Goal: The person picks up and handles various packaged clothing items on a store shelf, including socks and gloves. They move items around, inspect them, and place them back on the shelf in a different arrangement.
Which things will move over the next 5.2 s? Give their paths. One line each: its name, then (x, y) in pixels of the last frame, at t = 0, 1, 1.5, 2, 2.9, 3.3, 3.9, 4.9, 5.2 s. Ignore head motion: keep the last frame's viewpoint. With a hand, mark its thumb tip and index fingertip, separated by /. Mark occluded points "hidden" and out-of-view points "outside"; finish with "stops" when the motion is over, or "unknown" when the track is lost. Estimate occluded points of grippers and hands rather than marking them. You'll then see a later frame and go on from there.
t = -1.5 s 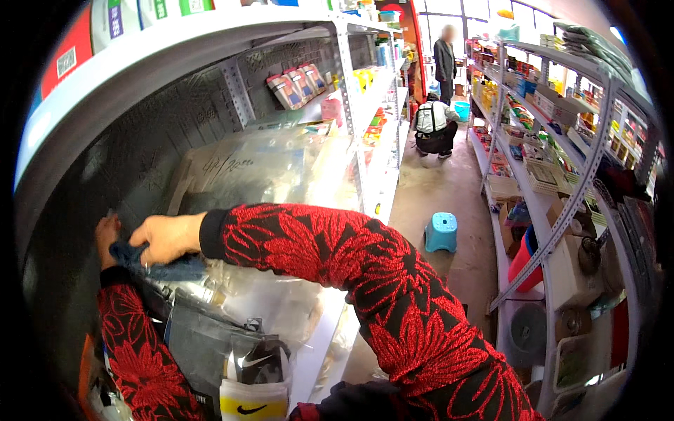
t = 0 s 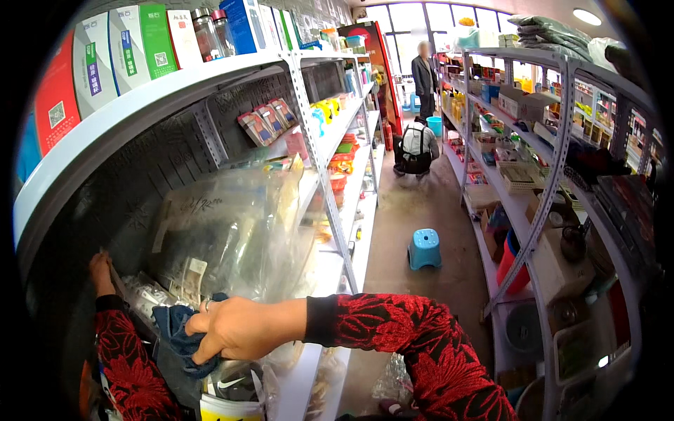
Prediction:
dark blue cloth: (184, 335) (235, 344) (330, 343) (195, 148) (189, 230) stops
clear pack of Nike socks: (195, 363) (200, 360) (222, 367) (214, 366) (187, 370) (180, 377) (186, 383) stops
left hand: (102, 251)/(106, 255) (108, 246)/(112, 249) (106, 244)/(111, 248) (106, 244)/(112, 251) (88, 258)/(90, 255) (75, 260)/(79, 256) (133, 291)/(120, 277) (130, 305)/(114, 291) (127, 308)/(108, 296)
right hand: (228, 351)/(204, 362) (279, 381)/(278, 377) (352, 370)/(330, 377) (198, 166)/(168, 158) (238, 382)/(214, 378) (241, 392)/(227, 392) (247, 393)/(224, 390) (356, 163)/(362, 145) (205, 294)/(193, 267)

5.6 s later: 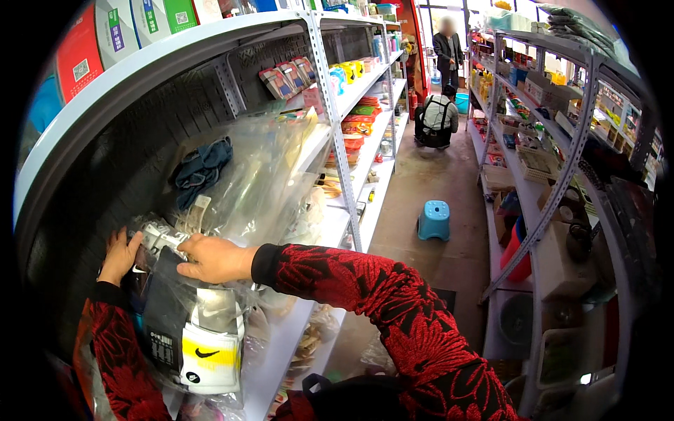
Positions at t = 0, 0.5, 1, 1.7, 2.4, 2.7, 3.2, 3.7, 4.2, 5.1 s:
clear pack of Nike socks: (184, 310) (183, 313) (182, 313) (183, 312) (182, 313) (182, 313) (170, 334) (157, 327) (154, 336) (140, 334)
left hand: (138, 236)/(123, 228) (136, 234)/(121, 228) (129, 231)/(114, 229) (126, 230)/(115, 230) (126, 231)/(114, 230) (127, 229)/(115, 226) (119, 224)/(100, 206) (181, 408)/(166, 400) (183, 385)/(193, 378) (132, 363)/(131, 340)
right hand: (180, 271)/(182, 249) (176, 291)/(186, 249) (187, 306)/(175, 243) (194, 303)/(167, 254) (194, 304)/(169, 261) (195, 302)/(170, 261) (197, 300)/(171, 264) (203, 290)/(176, 257) (211, 281)/(182, 251) (197, 252)/(181, 217)

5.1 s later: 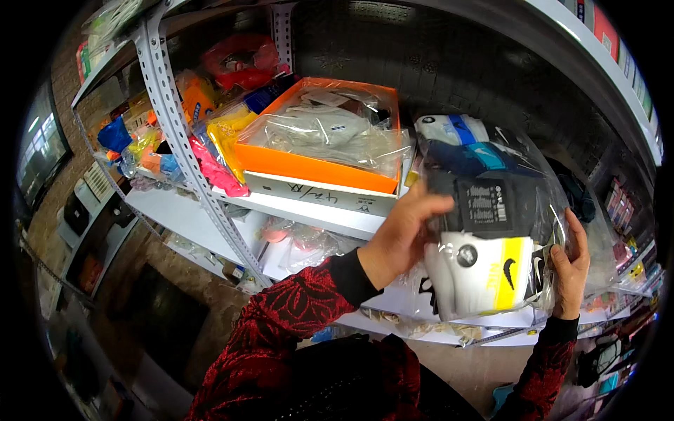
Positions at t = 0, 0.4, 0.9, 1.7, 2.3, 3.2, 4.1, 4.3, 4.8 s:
dark blue cloth: (573, 192) (573, 192) (573, 192) (573, 192) (573, 192) (573, 192) (584, 184) (615, 199) (589, 322)
clear pack of Nike socks: (490, 210) (492, 222) (450, 151) (325, 121) (325, 130) (329, 123) stops
left hand: (445, 197)/(453, 183) (459, 203)/(455, 165) (393, 87)/(399, 47) (292, 89)/(294, 93) (316, 164)/(343, 111) (317, 194)/(317, 139) (492, 278)/(516, 250) (497, 248)/(525, 223) (507, 224)/(532, 193)
right hand: (554, 247)/(565, 214) (560, 269)/(574, 231) (546, 192)/(561, 149) (363, 115)/(391, 105) (390, 92)/(391, 96) (436, 156)/(444, 129) (588, 183)/(596, 174) (632, 206)/(632, 199) (585, 351)/(613, 324)

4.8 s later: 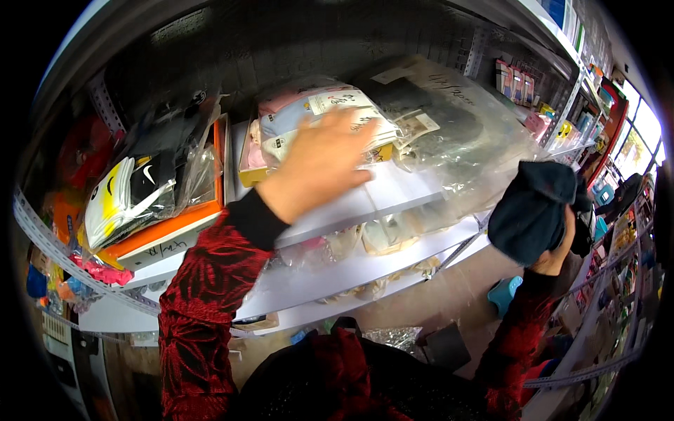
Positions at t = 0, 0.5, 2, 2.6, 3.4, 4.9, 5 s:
dark blue cloth: (532, 210) (489, 288) (433, 298) (434, 298) (428, 267) (530, 220) (507, 186)
clear pack of pastel socks: (321, 116) (321, 116) (322, 124) (315, 124) (295, 164) (344, 211) (344, 212)
large clear plastic bag with handwritten price: (453, 121) (498, 106) (436, 123) stops
left hand: (363, 168)/(374, 121) (436, 76)/(430, 80) (309, 172)/(314, 132) (299, 157)/(297, 131) (293, 255)/(295, 216) (322, 306)/(333, 257) (323, 307)/(335, 255)
right hand: (541, 247)/(563, 201) (490, 306)/(515, 283) (437, 313)/(456, 284) (445, 326)/(459, 286) (438, 271)/(461, 224) (545, 217)/(552, 198) (495, 206)/(512, 170)

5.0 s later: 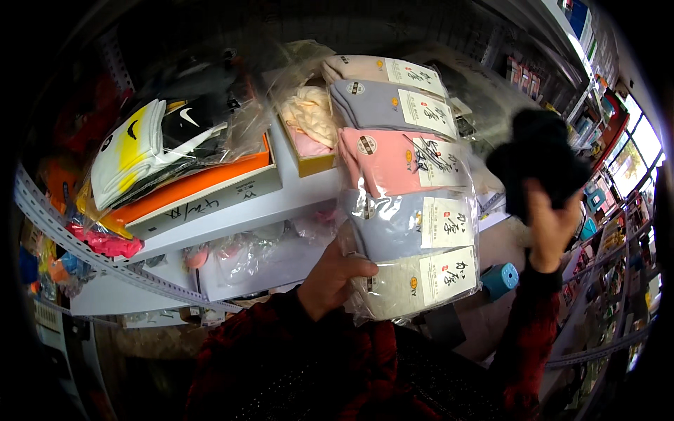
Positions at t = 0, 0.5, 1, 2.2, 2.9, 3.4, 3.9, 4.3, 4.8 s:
dark blue cloth: (537, 166) (411, 74) (311, 113) (399, 237) (429, 88) (413, 281) (367, 86) (366, 223) (475, 210)
clear pack of pastel socks: (404, 174) (403, 174) (390, 168) (399, 156) (404, 168) (409, 167) (407, 169) (409, 164) (404, 167)
left hand: (375, 271)/(380, 220) (372, 277)/(381, 219) (368, 269)/(374, 219) (361, 254)/(370, 201) (376, 290)/(397, 249) (363, 283)/(387, 243) (384, 279)/(395, 222) (381, 279)/(398, 226) (352, 236)/(386, 205)
right hand: (530, 181)/(544, 154) (425, 90)/(426, 64) (340, 114)/(329, 99) (456, 267)/(436, 238) (431, 97)/(437, 72) (456, 319)/(432, 293) (368, 80)/(346, 70) (409, 250)/(381, 243) (509, 233)/(497, 199)

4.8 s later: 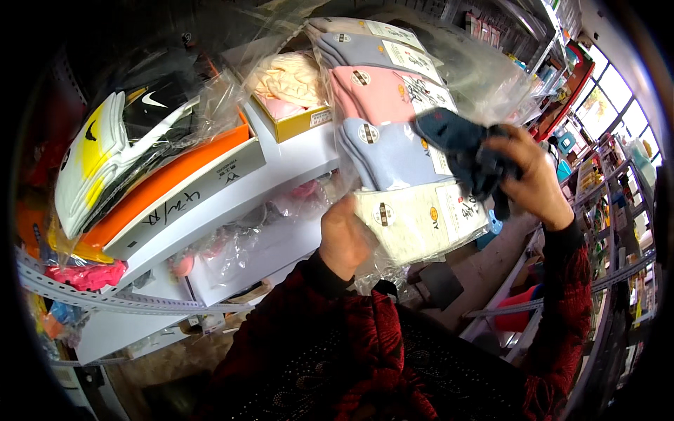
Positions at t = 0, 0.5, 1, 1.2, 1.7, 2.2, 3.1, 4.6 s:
dark blue cloth: (469, 156) (413, 213) (495, 209) (462, 213) (440, 194) (433, 204) (407, 72) (527, 106)
clear pack of pastel socks: (392, 121) (406, 116) (374, 132) (387, 133) (358, 120) (368, 119) (354, 126) (359, 124)
left hand: (352, 200)/(377, 164) (351, 190)/(390, 164) (289, 173)/(331, 161) (272, 166)/(315, 152) (270, 224)/(298, 206) (328, 217)/(364, 206) (352, 248)/(368, 220) (354, 243)/(374, 219)
right hand: (506, 174)/(490, 142) (410, 271)/(382, 258) (482, 216)/(484, 200) (453, 208)/(436, 206) (414, 203)/(393, 198) (409, 207)/(399, 210) (429, 94)/(417, 68) (539, 112)/(541, 81)

